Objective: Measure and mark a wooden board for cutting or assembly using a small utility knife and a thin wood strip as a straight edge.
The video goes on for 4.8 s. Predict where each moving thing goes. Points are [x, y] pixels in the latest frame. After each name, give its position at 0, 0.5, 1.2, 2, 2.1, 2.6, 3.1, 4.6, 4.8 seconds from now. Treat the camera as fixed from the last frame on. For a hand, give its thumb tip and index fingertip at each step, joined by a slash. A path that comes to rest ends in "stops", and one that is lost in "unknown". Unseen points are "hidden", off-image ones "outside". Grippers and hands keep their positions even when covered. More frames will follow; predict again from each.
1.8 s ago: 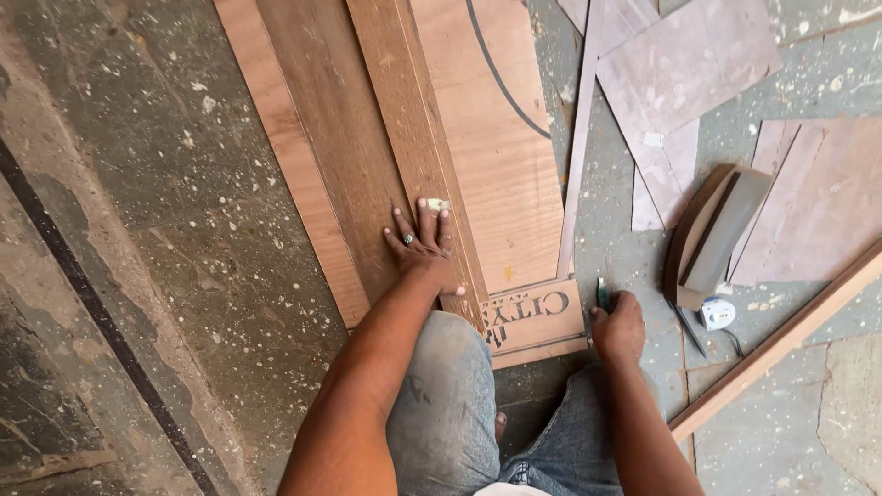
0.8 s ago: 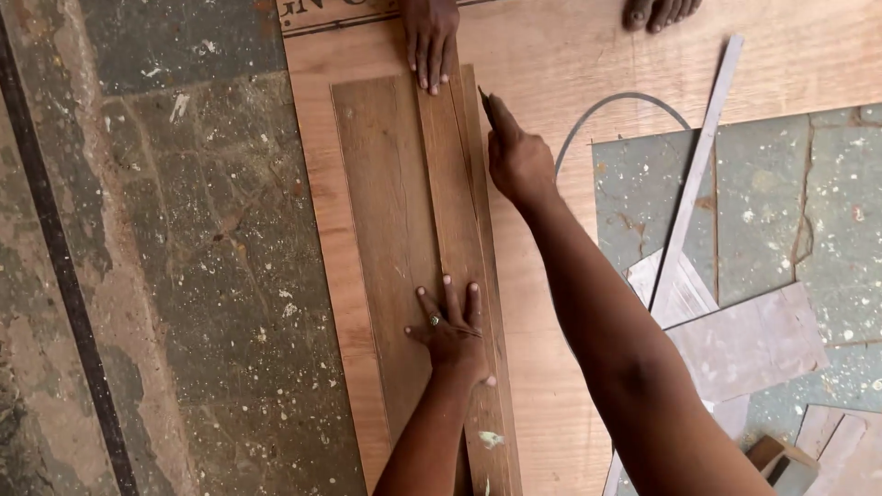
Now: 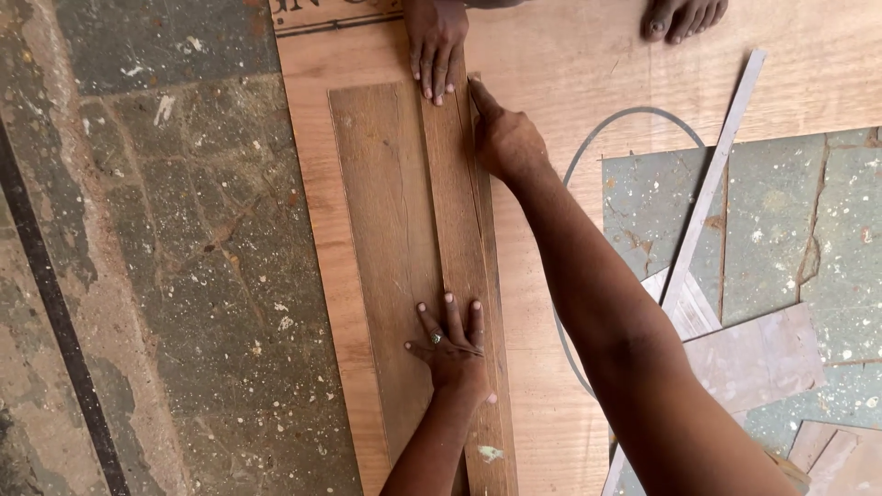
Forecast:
green utility knife: [475, 90] [484, 230] [482, 113] [476, 131] [480, 159] [494, 303] [477, 98] [489, 278] [494, 307]
long wooden straight-edge plank: [460, 255] [456, 235] [458, 248] [459, 247] [459, 245] [458, 236] [459, 249] [456, 248] [459, 265]
left hand: [496, 398]/[474, 295] [496, 388]/[469, 285] [500, 393]/[474, 290] [499, 388]/[475, 288] [499, 387]/[475, 287] [498, 386]/[471, 288] [500, 392]/[474, 291] outside/[494, 404] outside/[494, 403]
right hand: [478, 112]/[478, 73] [494, 258]/[491, 219] [487, 140]/[486, 101] [480, 155]/[481, 115] [485, 181]/[486, 142] [497, 325]/[498, 286] [488, 129]/[485, 88] [496, 308]/[494, 271] [499, 328]/[497, 288]

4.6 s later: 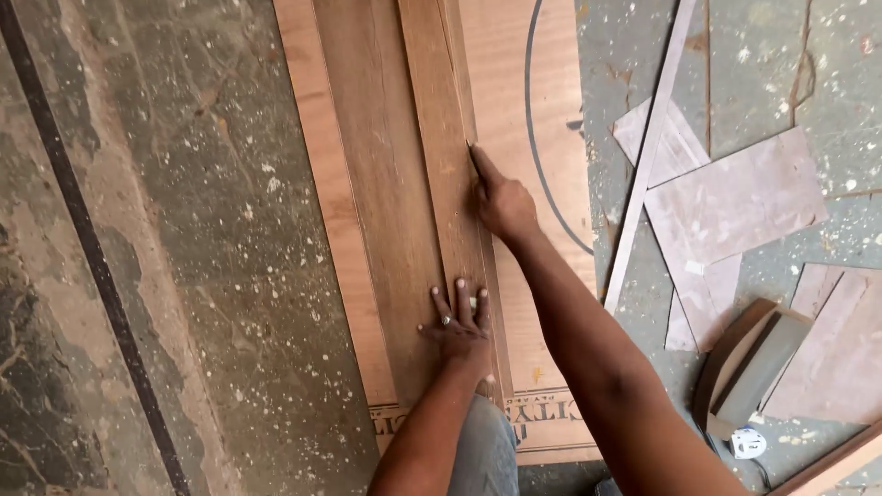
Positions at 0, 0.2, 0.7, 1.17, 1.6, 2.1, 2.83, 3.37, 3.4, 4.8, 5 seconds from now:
green utility knife: [474, 158] [479, 187] [500, 309] [520, 410] [490, 172] [497, 304] [585, 401] [621, 418] stops
long wooden straight-edge plank: [441, 131] [444, 141] [452, 172] [449, 175] [444, 136] [445, 151] [451, 149] [435, 148] [437, 149] [410, 145] [410, 145]
brown wood-grain laminate sheet: [382, 138] [382, 138] [382, 138] [382, 138] [382, 138] [382, 138] [382, 138] [382, 138] [382, 138] [382, 138] [471, 181]
left hand: [493, 388]/[482, 293] [491, 387]/[482, 292] [498, 370]/[484, 277] [495, 371]/[481, 276] [497, 384]/[482, 288] [496, 375]/[481, 280] [486, 367]/[468, 277] [438, 352]/[383, 319] [436, 356]/[384, 322] [427, 396]/[384, 324] [429, 391]/[385, 322]
right hand: [481, 190]/[479, 151] [484, 208]/[481, 167] [504, 335]/[505, 298] [525, 431]/[522, 394] [493, 198]/[493, 160] [501, 326]/[503, 288] [576, 425]/[590, 416] [512, 418]/[526, 407] [510, 414]/[526, 404] [521, 366]/[537, 364] [515, 364]/[530, 361]

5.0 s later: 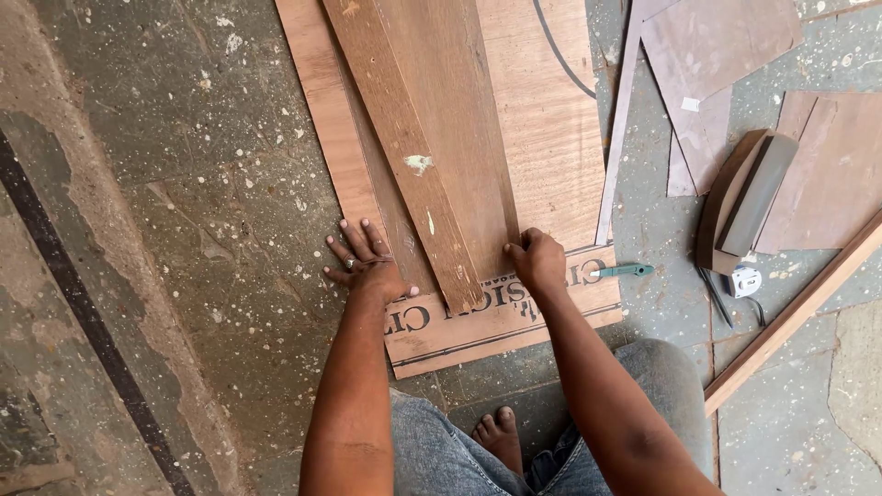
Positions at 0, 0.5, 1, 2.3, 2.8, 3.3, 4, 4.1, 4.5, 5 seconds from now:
long wooden straight-edge plank: [378, 62] [378, 62] [378, 62] [378, 62] [378, 62] [378, 62] [378, 62] [378, 62] [378, 62] [397, 45]
thin laminate strip: [627, 76] [627, 76] [627, 76] [627, 76] [627, 76] [627, 76] [627, 76] [627, 76] [620, 69] [581, 90]
thin laminate strip: hidden [493, 105] [474, 45] [468, 19] outside [458, 54] [560, 4] [612, 5] [731, 118] [731, 118]
brown wood-grain laminate sheet: [438, 76] [430, 58] [423, 51] [429, 54] [423, 49] [388, 50] stops
left hand: [418, 287]/[362, 219] [419, 285]/[364, 220] [416, 295]/[364, 232] [406, 295]/[363, 248] [370, 266]/[351, 247] [397, 298]/[354, 243] [401, 297]/[346, 231] [400, 297]/[344, 233] [419, 289]/[362, 225] [419, 276]/[376, 235]
right hand: [505, 247]/[520, 245] [485, 155]/[504, 151] [463, 88]/[486, 86] outside outside [450, 43]/[476, 15] [593, 171]/[599, 165] [638, 154]/[646, 148] [602, 205]/[617, 201] [577, 239]/[578, 221]

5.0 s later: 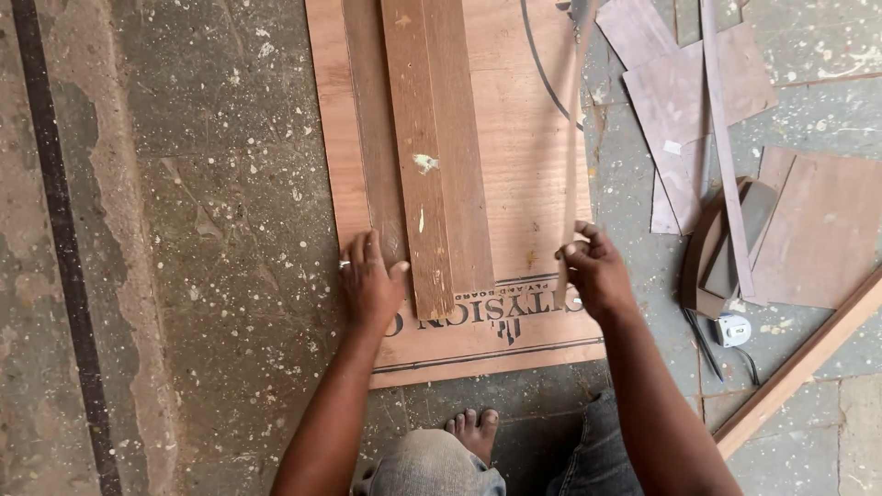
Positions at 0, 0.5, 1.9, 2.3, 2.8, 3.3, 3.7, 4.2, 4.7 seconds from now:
long wooden straight-edge plank: [409, 69] [408, 88] [435, 129] [436, 136] [436, 133] [435, 133] [436, 131] [434, 129] [428, 101]
thin laminate strip: [573, 110] [445, 121] [492, 147] [479, 153] [471, 151] [469, 150] [470, 146] [472, 140] [463, 95]
left hand: [410, 279]/[372, 233] [450, 300]/[397, 265] [454, 303]/[425, 261] [453, 303]/[426, 260] [454, 302]/[426, 258] [455, 299]/[427, 256] [456, 297]/[429, 254] [452, 288]/[430, 253] [448, 261]/[442, 205]
right hand: [566, 247]/[568, 231] [502, 270]/[502, 256] [491, 234]/[489, 223] [479, 241]/[483, 238] [473, 240]/[478, 236] [474, 236]/[478, 233] [475, 237]/[480, 234] [477, 239]/[485, 237] [479, 243]/[485, 240]

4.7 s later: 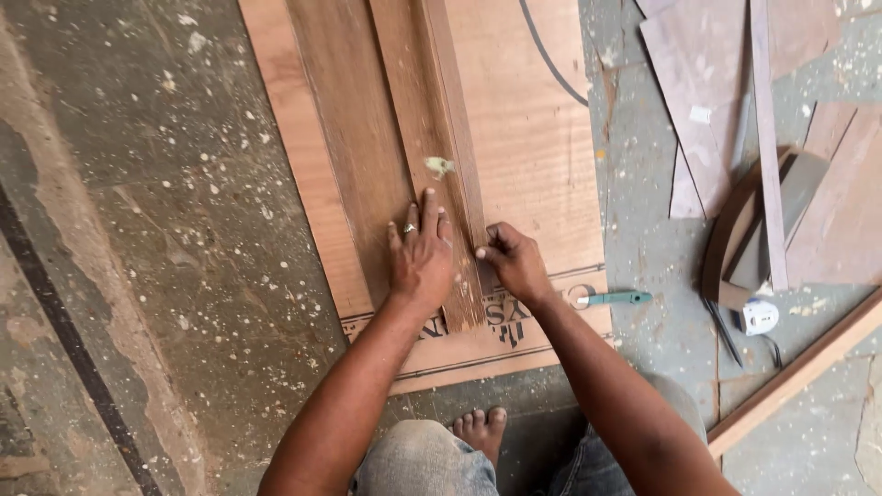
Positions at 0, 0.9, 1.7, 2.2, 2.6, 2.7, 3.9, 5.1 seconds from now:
green utility knife: [617, 298] [617, 298] [535, 163] outside outside outside outside outside
long wooden straight-edge plank: [415, 76] [395, 75] outside outside outside outside outside outside
thin laminate strip: [452, 83] [498, 99] outside stops
left hand: [447, 263]/[436, 205] [451, 279]/[431, 177] [424, 191]/[391, 95] [421, 177]/[388, 79] [417, 171]/[390, 82] [416, 171]/[391, 82] [422, 169]/[392, 80] [431, 175]/[393, 84]
right hand: [479, 249]/[486, 245] [568, 254]/[574, 244] [532, 176]/[541, 163] outside outside outside outside outside

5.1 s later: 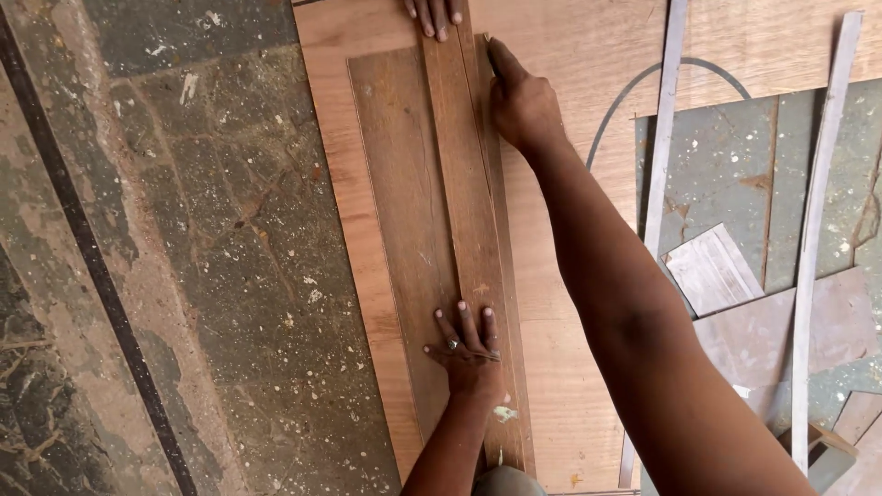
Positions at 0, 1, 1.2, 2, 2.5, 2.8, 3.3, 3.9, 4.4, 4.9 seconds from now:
green utility knife: [492, 55] [500, 295] [497, 281] [506, 385] [519, 480] [540, 455] [497, 275] [521, 473] [606, 472] [606, 472]
long wooden straight-edge plank: [471, 227] [467, 232] [462, 234] [476, 289] [477, 310] [479, 283] [477, 271] [489, 317] [486, 324] [422, 333]
left hand: [511, 403]/[484, 308] [514, 444]/[491, 367] [505, 472]/[490, 374] [509, 463]/[490, 368] [509, 460]/[488, 366] [511, 459]/[492, 365] [512, 460]/[494, 363] [508, 455]/[496, 359] [513, 443]/[469, 393] [443, 473]/[396, 417]
right hand: [505, 83]/[500, 43] [508, 321]/[503, 284] [507, 306]/[500, 272] [516, 421]/[516, 387] outside/[527, 478] [543, 482]/[541, 448] [506, 311]/[505, 275] outside/[532, 481] outside [495, 470]/[518, 465]

